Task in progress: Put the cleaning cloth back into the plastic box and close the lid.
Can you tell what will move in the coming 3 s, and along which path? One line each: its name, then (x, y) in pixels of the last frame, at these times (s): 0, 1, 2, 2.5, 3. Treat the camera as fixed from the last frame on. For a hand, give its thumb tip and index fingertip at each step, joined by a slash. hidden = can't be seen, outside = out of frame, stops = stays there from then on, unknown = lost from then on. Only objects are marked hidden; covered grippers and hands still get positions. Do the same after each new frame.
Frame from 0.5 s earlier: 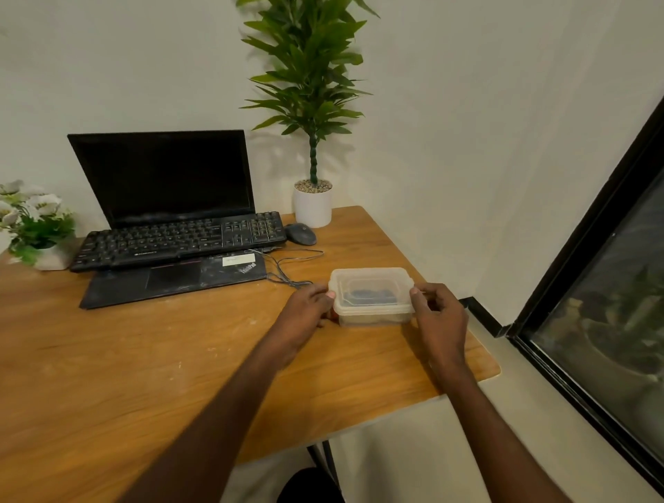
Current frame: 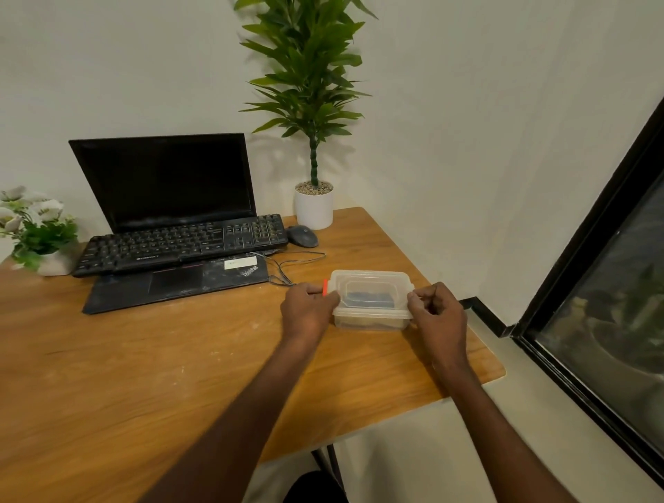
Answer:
clear plastic box with red-clipped lid: (370, 299) (368, 297) (364, 295) (371, 286) (349, 234)
left hand: (335, 293)/(324, 290) (330, 294)/(330, 294) (328, 296)/(325, 302) (337, 288)/(335, 287) (332, 239)/(323, 228)
right hand: (413, 296)/(414, 297) (405, 295)/(427, 272) (411, 293)/(412, 285) (402, 288)/(418, 273) (373, 234)/(379, 230)

